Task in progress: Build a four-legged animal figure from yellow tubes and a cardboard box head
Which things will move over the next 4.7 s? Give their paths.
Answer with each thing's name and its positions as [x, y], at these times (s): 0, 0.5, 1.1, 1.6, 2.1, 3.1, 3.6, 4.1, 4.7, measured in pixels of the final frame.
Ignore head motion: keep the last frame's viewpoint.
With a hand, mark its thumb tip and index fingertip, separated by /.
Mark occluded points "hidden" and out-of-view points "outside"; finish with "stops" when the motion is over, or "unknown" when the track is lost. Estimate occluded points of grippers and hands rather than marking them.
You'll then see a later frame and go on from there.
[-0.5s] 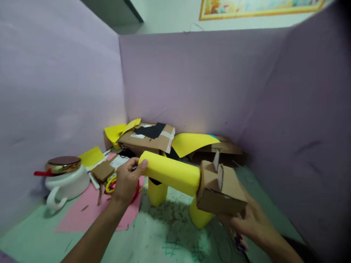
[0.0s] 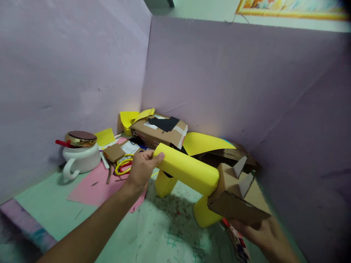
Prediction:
long yellow tube: [186, 169] [185, 169] [177, 165] [177, 165] [177, 165] [177, 165] [177, 171] [181, 170] [180, 167]
left hand: [169, 155]/[165, 157] [169, 155]/[166, 155] [163, 168]/[155, 149] [173, 189]/[166, 167] [171, 190]/[163, 171] [154, 159]/[145, 145] [163, 150]/[161, 154] [168, 154]/[161, 156] [170, 157]/[161, 159]

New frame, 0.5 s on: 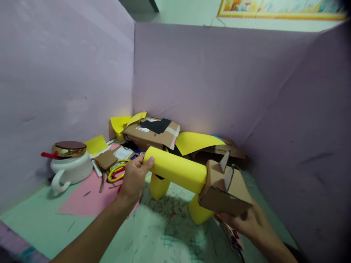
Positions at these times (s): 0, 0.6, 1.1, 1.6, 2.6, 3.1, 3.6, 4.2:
long yellow tube: [175, 169] [169, 166] [169, 166] [169, 166] [169, 166] [169, 172] [171, 171] [171, 168]
left hand: [157, 157]/[157, 157] [153, 171]/[145, 153] [166, 190]/[159, 169] [165, 191]/[156, 173] [143, 163]/[134, 150] [151, 153]/[151, 157] [156, 157]/[150, 159] [158, 160]/[151, 162]
right hand: [218, 207]/[216, 178] [221, 213]/[223, 168] [220, 214]/[224, 167] [220, 212]/[223, 170] [221, 214]/[225, 167] unknown

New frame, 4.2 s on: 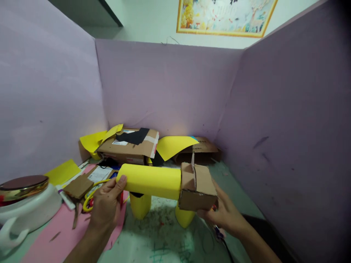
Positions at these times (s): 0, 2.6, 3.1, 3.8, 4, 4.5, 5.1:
right hand: [197, 208]/[194, 169] [215, 226]/[209, 162] [208, 229]/[203, 164] [201, 225]/[201, 168] [197, 219]/[198, 169] [192, 212]/[195, 176] [193, 215]/[196, 175]

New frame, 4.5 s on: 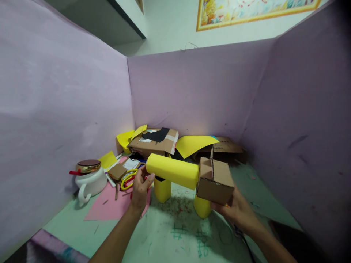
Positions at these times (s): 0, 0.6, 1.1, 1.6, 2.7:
left hand: [154, 173]/[152, 165] [199, 219]/[199, 202] [210, 216]/[207, 197] [212, 204]/[208, 198] [153, 161]/[152, 166]

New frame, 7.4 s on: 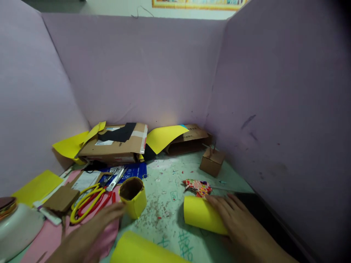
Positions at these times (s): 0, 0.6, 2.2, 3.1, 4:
long yellow tube: [148, 253] [148, 253] [140, 233] [166, 137] [167, 145]
short yellow tube: [133, 197] [150, 167] [163, 164] stops
short yellow tube: [206, 215] [181, 211] [168, 186] stops
left hand: [112, 233]/[126, 211] [150, 172]/[148, 173] [154, 243]/[171, 246] [161, 128]/[167, 133] [164, 136]/[161, 138]
right hand: [229, 228]/[202, 203] [197, 227]/[174, 195] [219, 166]/[230, 153] [164, 134]/[159, 136] [172, 157]/[169, 137]

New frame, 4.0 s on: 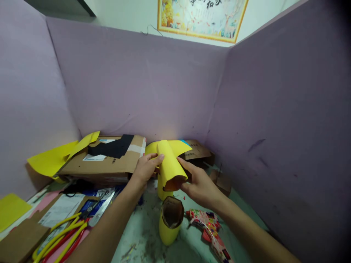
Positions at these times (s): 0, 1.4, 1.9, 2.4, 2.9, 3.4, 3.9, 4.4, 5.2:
cardboard box head with ears: [221, 181] [218, 186] [222, 185] [190, 216] [177, 212] [185, 211] [186, 207] [175, 204] [180, 205]
short yellow tube: [171, 221] [171, 221] [171, 221] [167, 226] [168, 225] [168, 226] [167, 236] [173, 234] [175, 239]
left hand: [167, 156]/[163, 156] [152, 221]/[148, 206] [165, 244]/[156, 208] [165, 247]/[164, 209] [163, 254]/[160, 210] [165, 255]/[160, 209] [167, 246]/[152, 202] [178, 238]/[168, 221] [177, 249]/[174, 222]
right hand: [177, 182]/[172, 157] [219, 192]/[230, 169] [223, 186]/[237, 167] [186, 222]/[233, 190] [169, 210]/[222, 185] [180, 230]/[226, 194] [191, 243]/[198, 184] [183, 236]/[190, 179] [183, 236]/[187, 188]

